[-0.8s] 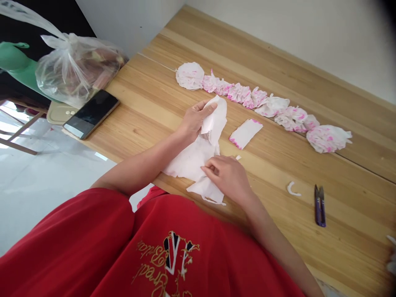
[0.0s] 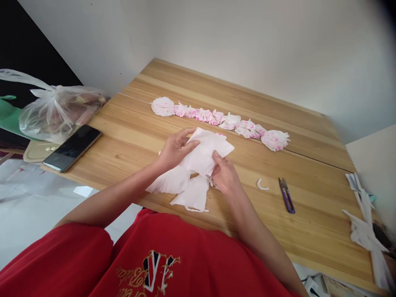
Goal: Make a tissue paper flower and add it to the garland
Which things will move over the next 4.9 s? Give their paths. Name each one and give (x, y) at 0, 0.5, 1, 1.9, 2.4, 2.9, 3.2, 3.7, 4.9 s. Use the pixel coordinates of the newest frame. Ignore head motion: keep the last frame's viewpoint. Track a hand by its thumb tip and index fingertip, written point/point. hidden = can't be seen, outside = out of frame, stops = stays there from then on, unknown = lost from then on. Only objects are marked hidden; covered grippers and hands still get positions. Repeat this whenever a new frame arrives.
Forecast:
white square tissue sheet: (207, 152) (206, 157) (221, 157) (223, 161) stops
bunch of white tissue offcuts: (170, 179) (170, 179) (170, 179) (170, 179) (170, 179) (170, 179) (170, 179) (170, 179) (166, 164)
small thin tissue scrap: hidden hidden hidden (161, 156) (142, 153) (101, 242) hidden hidden hidden
left hand: (201, 143)/(201, 131) (193, 147)/(192, 131) (180, 193)/(184, 182) (165, 140)/(161, 149) (135, 149)/(139, 143) (119, 226)/(120, 227) (143, 213)/(142, 221) (153, 166)/(153, 168) (141, 137)/(139, 143)
right hand: (216, 151)/(211, 149) (228, 148)/(223, 159) (236, 152)/(238, 166) (235, 156)/(238, 170) (231, 156)/(235, 170) (232, 158)/(234, 170) (230, 158)/(233, 171) (231, 158)/(232, 169) (230, 158)/(236, 172)

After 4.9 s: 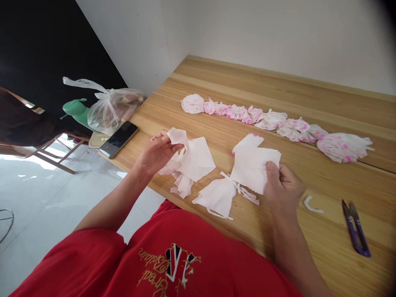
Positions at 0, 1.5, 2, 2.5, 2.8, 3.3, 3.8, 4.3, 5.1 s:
white square tissue sheet: (254, 168) (254, 168) (296, 166) (294, 165) (297, 165) (305, 167) (327, 170) outside (335, 187)
bunch of white tissue offcuts: (192, 163) (193, 164) (199, 155) (228, 167) (236, 172) (221, 167) (225, 164) stops
tapered white tissue piece: (217, 196) (217, 196) (217, 196) (228, 196) (223, 179) hidden hidden hidden hidden
small thin tissue scrap: (177, 138) (160, 140) (202, 154) hidden hidden hidden hidden hidden hidden
bunch of thin white tissue strips: (244, 191) (244, 191) (244, 191) (244, 191) (251, 185) (245, 179) (245, 184) (274, 218) (248, 198)
left hand: (170, 135)/(168, 140) (152, 144)/(156, 140) (191, 157)/(197, 153) (216, 195)/(230, 184) (218, 170)/(232, 160) (200, 169)/(212, 160) (236, 187)/(252, 193) (277, 226)/(294, 221) (247, 191)/(267, 188)
right hand: (268, 164)/(274, 183) (268, 165)/(271, 181) (320, 164)/(308, 178) (320, 163)/(307, 177) (324, 164)/(306, 175) (337, 165)/(316, 180) (368, 172)/(338, 183) outside (379, 192)/(354, 212)

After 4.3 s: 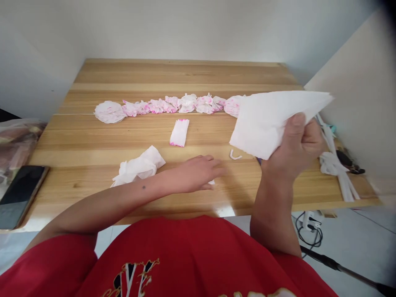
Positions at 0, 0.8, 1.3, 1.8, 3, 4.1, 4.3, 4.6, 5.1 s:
white square tissue sheet: (272, 120) (220, 144) (162, 134) (111, 127) (120, 133) (114, 136) stops
bunch of white tissue offcuts: (139, 167) (139, 167) (141, 173) (145, 179) stops
bunch of thin white tissue strips: (212, 181) (194, 176) stops
left hand: (214, 186)/(223, 175) (176, 175)/(190, 163) (159, 185)/(169, 177) (169, 138)/(171, 121) (141, 124)/(140, 117) (169, 146)/(162, 129) (169, 146)/(163, 130) (169, 146)/(164, 130) (170, 147)/(168, 132)
right hand: (299, 115)/(282, 131) (238, 132)/(239, 151) (204, 123)/(209, 138) (192, 122)/(197, 136) (169, 132)/(168, 123) (175, 132)/(173, 131) (175, 130)/(175, 132) (176, 129)/(179, 134) (184, 124)/(188, 127)

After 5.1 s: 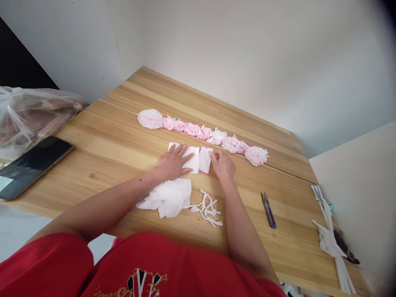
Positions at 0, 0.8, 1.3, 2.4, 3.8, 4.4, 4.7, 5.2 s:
pink-edged tissue sheet: (205, 160) (204, 159) (196, 151) (195, 151) (184, 158) stops
left hand: (191, 169)/(193, 154) (201, 154)/(196, 157) (194, 155)/(199, 154) (186, 150)/(181, 149) (174, 151)/(176, 141) (171, 150)/(174, 143) (171, 150)/(174, 149) (177, 148)/(181, 143)
right hand: (210, 153)/(211, 156) (208, 155)/(206, 152) (194, 159)/(198, 144) (203, 150)/(199, 146) (194, 154)/(197, 148) (195, 155)/(197, 149) (196, 155)/(197, 149) (195, 152)/(194, 146)

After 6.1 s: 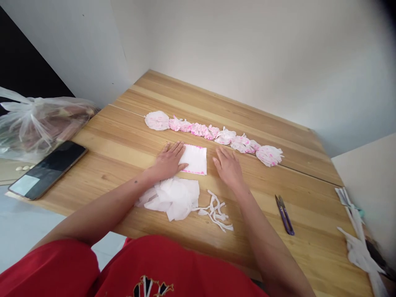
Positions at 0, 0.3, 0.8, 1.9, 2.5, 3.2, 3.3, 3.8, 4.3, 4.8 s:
pink-edged tissue sheet: (194, 159) (194, 159) (194, 159) (194, 159) (192, 160) (198, 158) (200, 160) (231, 180) (255, 173) (241, 176)
left hand: (186, 163)/(185, 148) (187, 163)/(184, 147) (186, 163)/(185, 148) (187, 168)/(187, 152) (186, 161)/(186, 153) (189, 154)/(192, 149) (190, 153)/(191, 152) (225, 164)/(217, 171) (238, 153)/(227, 162) (235, 160)/(233, 163)
right hand: (212, 158)/(212, 149) (198, 169)/(192, 164) (203, 170)/(199, 168) (203, 165)/(200, 162) (198, 154)/(203, 150) (208, 155)/(212, 149) (211, 158)/(215, 150) (234, 172)/(237, 145) (269, 150)/(254, 150) (246, 158)/(246, 143)

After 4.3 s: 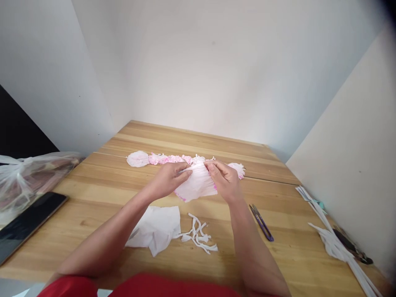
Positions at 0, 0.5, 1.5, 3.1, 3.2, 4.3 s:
pink-edged tissue sheet: (197, 181) (194, 187) (195, 180) (189, 174) (185, 178) (183, 186)
left hand: (191, 171)/(187, 179) (192, 177)/(194, 181) (194, 172)/(190, 175) (176, 161)/(179, 169) (179, 168)/(179, 172) (173, 179)/(176, 167)
right hand: (207, 166)/(202, 168) (198, 174)/(198, 164) (204, 165)/(202, 171) (203, 164)/(197, 169) (193, 172)/(192, 169) (191, 178)/(192, 169)

